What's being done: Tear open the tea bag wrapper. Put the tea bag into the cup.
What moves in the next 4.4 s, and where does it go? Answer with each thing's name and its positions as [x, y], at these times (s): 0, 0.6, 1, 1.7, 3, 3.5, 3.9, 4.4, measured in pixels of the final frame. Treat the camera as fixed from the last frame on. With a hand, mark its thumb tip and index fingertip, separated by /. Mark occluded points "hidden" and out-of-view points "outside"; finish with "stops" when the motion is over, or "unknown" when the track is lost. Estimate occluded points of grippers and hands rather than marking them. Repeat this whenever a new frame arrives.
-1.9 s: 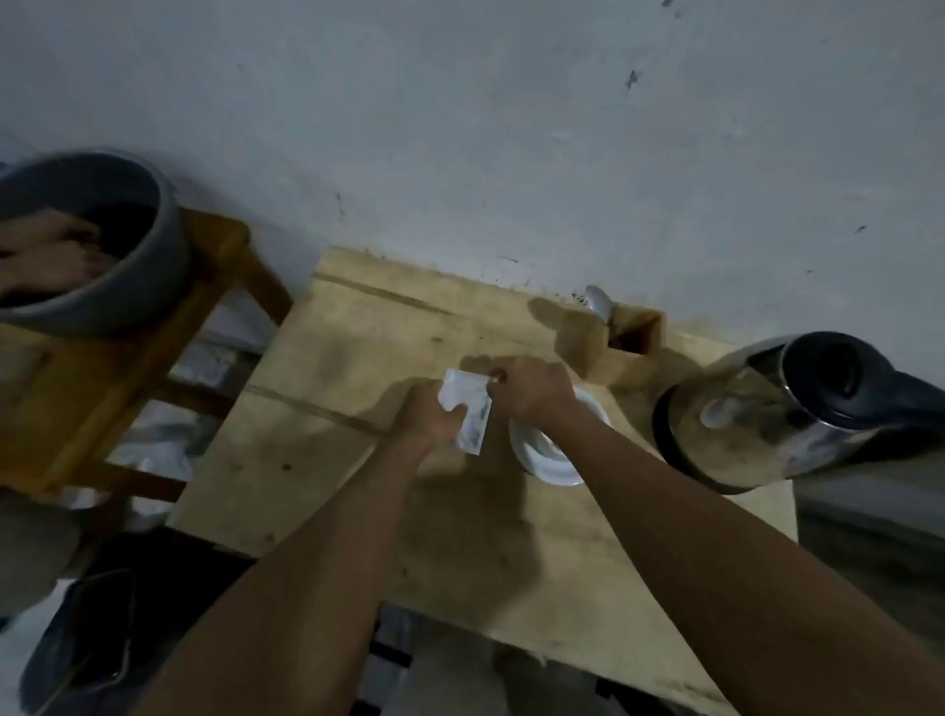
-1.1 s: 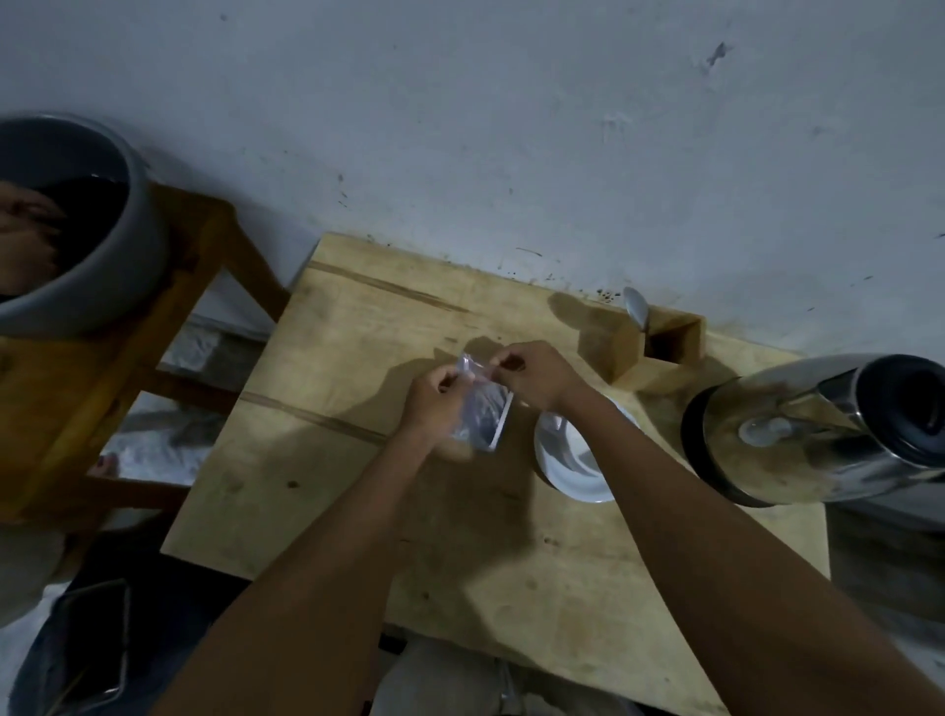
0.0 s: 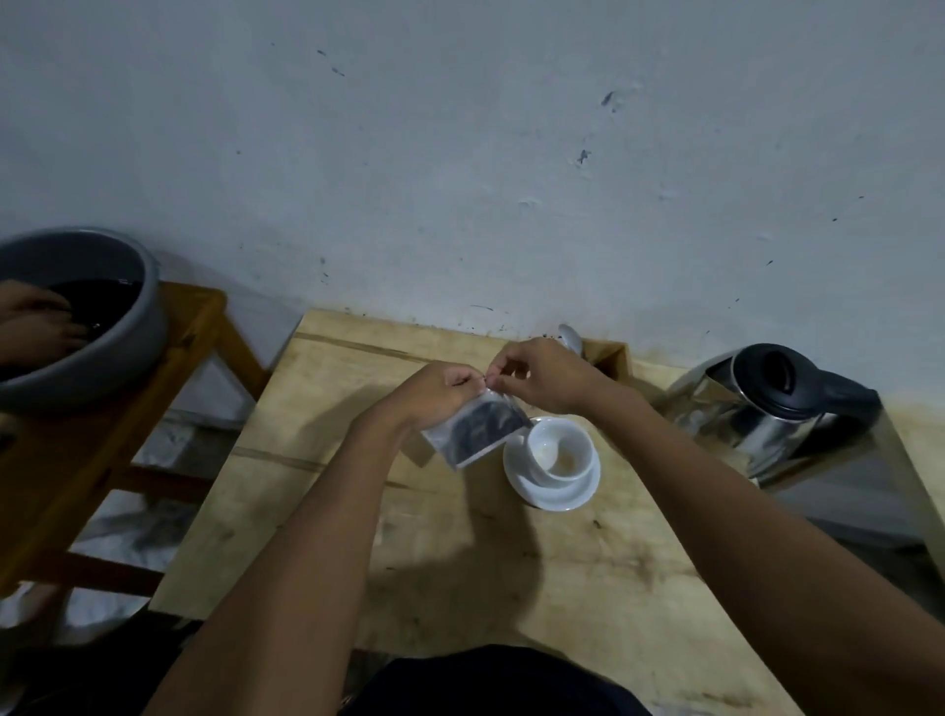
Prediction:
silver foil sachet: [477, 425] [465, 430] [468, 422] [468, 410] [469, 398] [487, 368] [489, 383] [463, 391]
narrow foil strip: hidden hidden hidden hidden hidden [519, 325] [547, 311] [555, 328]
left hand: [486, 380]/[496, 396] [474, 372]/[484, 393] [478, 367]/[485, 383] [480, 356]/[491, 365] [501, 357]/[501, 362] [507, 346]/[507, 363] [492, 339]/[495, 352] [466, 347]/[471, 354]
right hand: [489, 382]/[489, 386] [485, 374]/[488, 380] [482, 360]/[483, 366] [488, 345]/[484, 347] [495, 335]/[488, 341] [518, 335]/[507, 337] [552, 303]/[536, 311] [557, 329]/[538, 352]

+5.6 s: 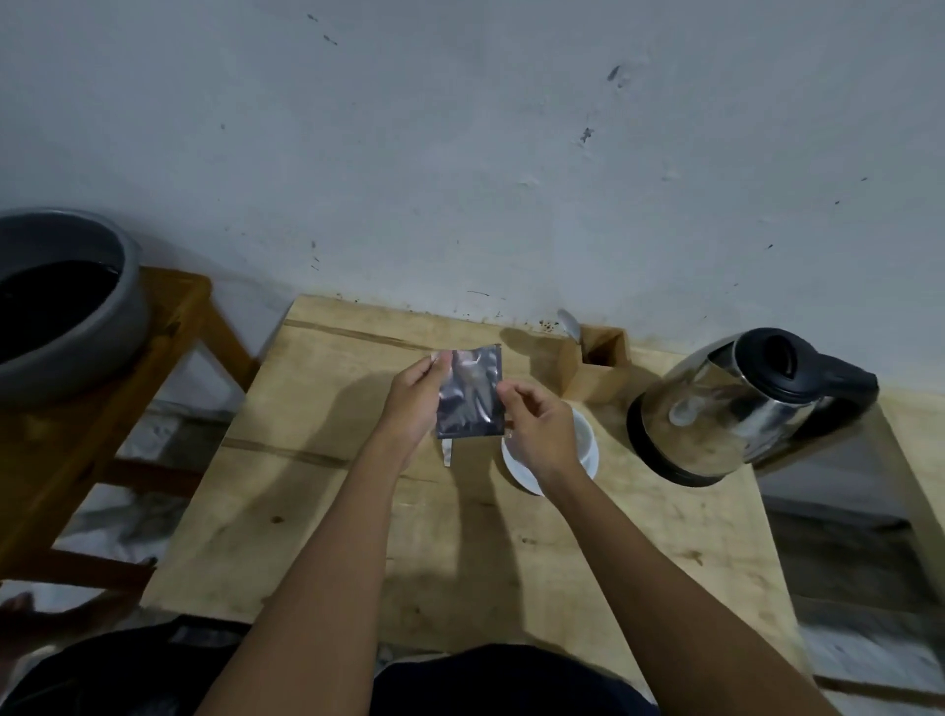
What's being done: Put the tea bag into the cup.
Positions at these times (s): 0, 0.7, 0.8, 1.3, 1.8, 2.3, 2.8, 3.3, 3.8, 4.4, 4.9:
silver foil sachet: [471, 393] [563, 388] [577, 393] [607, 420] [588, 425] [583, 421] [576, 419] stops
left hand: [449, 354]/[468, 359] [526, 375]/[538, 375] [538, 378]/[551, 381] [525, 426]/[523, 418] [522, 429]/[524, 422] [523, 429]/[525, 422] [538, 419]/[538, 401] [535, 414]/[538, 413] [540, 415]/[536, 411] [535, 433]/[524, 418] [534, 433]/[523, 420]
right hand: [505, 390]/[494, 391] [603, 412]/[598, 406] [616, 421]/[607, 417] [656, 422]/[643, 418] [619, 408]/[613, 408] [608, 393]/[600, 397] [599, 390]/[592, 392] [615, 405]/[607, 405] [615, 406]/[609, 399] [621, 410]/[616, 403] [623, 412]/[616, 405]

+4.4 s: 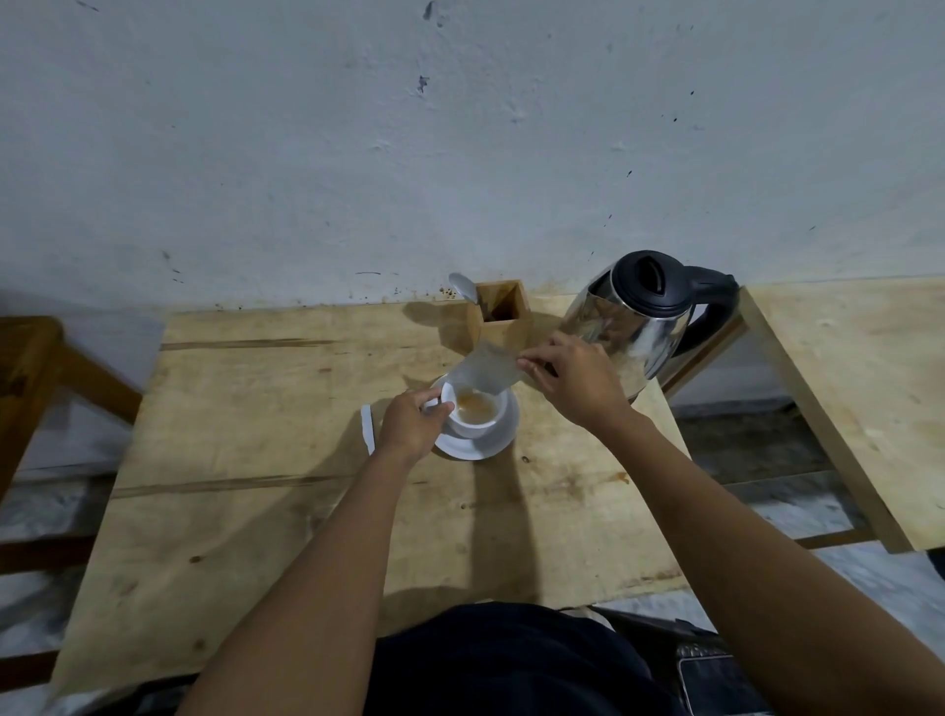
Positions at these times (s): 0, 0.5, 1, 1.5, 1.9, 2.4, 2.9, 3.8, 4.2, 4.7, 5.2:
left hand: [451, 401]/[440, 390] [451, 401]/[440, 391] [451, 402]/[440, 390] [451, 403]/[440, 393] [452, 401]/[441, 393] [452, 401]/[440, 392] [453, 391]/[440, 367] [451, 375]/[450, 376] [454, 377]/[452, 378] [463, 371]/[466, 372] [456, 374]/[459, 377]
right hand: [524, 360]/[519, 354] [525, 361]/[519, 356] [534, 367]/[529, 362] [538, 370]/[535, 366] [537, 373]/[532, 368] [532, 374]/[526, 369] [530, 369]/[524, 366] [510, 363]/[510, 367] [513, 363]/[514, 367] [497, 361]/[505, 367] [498, 345]/[497, 349]

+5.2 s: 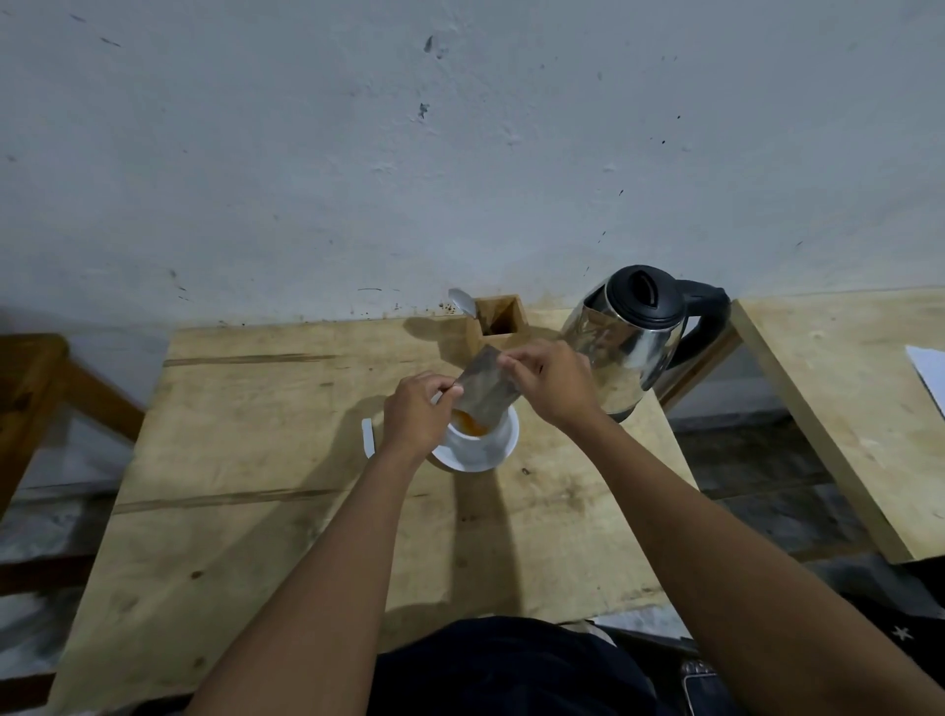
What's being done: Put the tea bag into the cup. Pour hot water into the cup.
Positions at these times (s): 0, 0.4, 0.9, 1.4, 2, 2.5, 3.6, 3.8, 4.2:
silver foil sachet: [486, 387] [487, 385] [486, 368] [396, 405] [378, 426] [371, 425] stops
left hand: [455, 386]/[459, 389] [460, 386]/[464, 388] [451, 373]/[456, 383] [350, 382]/[360, 389] [408, 457]/[388, 429] [365, 460]/[378, 439] [467, 414]/[440, 390] [510, 437]/[449, 396] [515, 430]/[456, 400]
right hand: [496, 358]/[496, 361] [489, 363]/[494, 366] [508, 353]/[500, 369] [439, 423]/[474, 379] [441, 427]/[477, 375] [446, 429]/[476, 373] [697, 295]/[709, 286] [689, 271]/[680, 284] [678, 269]/[714, 309]

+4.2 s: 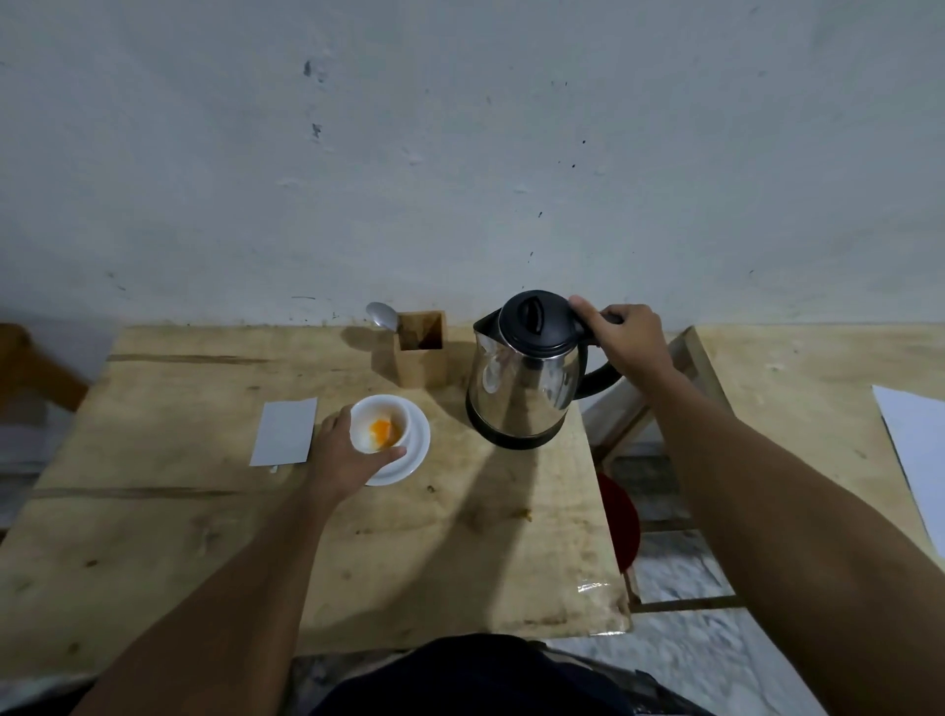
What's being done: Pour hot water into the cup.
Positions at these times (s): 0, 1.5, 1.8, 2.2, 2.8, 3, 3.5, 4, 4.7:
steel electric kettle with black lid: [527, 369] [484, 399] [483, 409] [481, 407] [480, 390] [485, 385] [490, 378] [494, 375] [497, 372]
left hand: [409, 448]/[366, 413] [339, 434]/[344, 426] stops
right hand: [572, 296]/[613, 339] [433, 335]/[506, 325] [421, 358]/[469, 345] [396, 364]/[436, 341] [374, 355]/[418, 326] [379, 351]/[420, 322] [383, 343]/[421, 314] stops

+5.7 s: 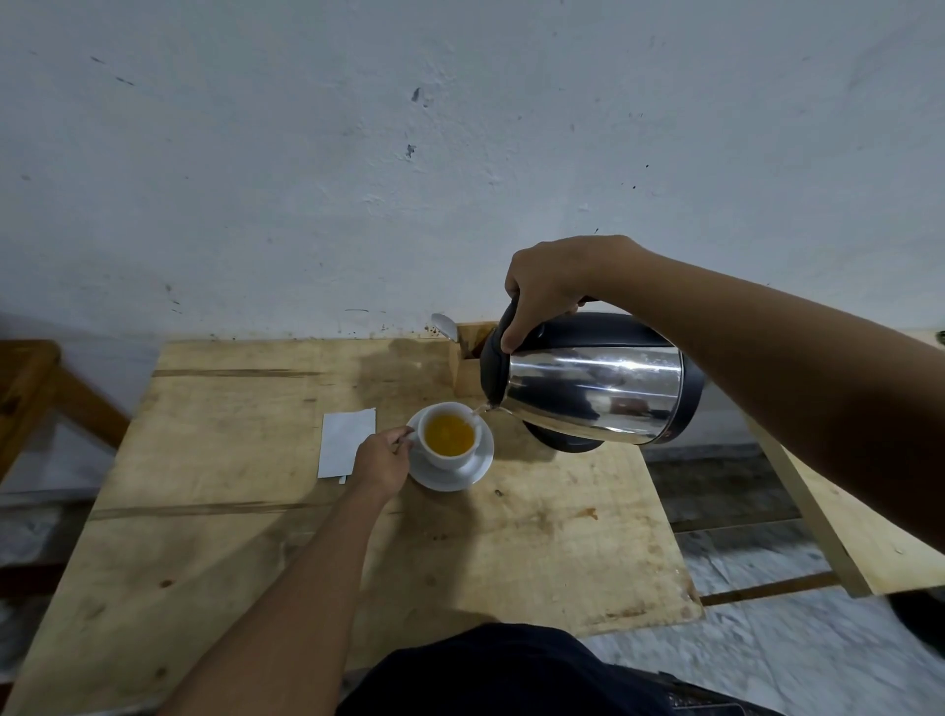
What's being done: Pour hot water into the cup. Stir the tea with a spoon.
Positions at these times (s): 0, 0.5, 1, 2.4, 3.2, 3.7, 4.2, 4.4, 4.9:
steel electric kettle with black lid: [588, 379] [576, 392] [578, 382] [588, 374] [600, 362] stops
metal spoon: [447, 328] [447, 328] [447, 328] [447, 328] [450, 329] [448, 329] [465, 306] [490, 279] [496, 419]
right hand: [499, 344]/[532, 320] [532, 339]/[570, 320] [608, 288]/[645, 328] [633, 312]/[636, 321] [459, 338]/[466, 341] [448, 331]/[455, 336] [470, 296]/[459, 293] [491, 266]/[476, 251] [491, 409]/[484, 425]

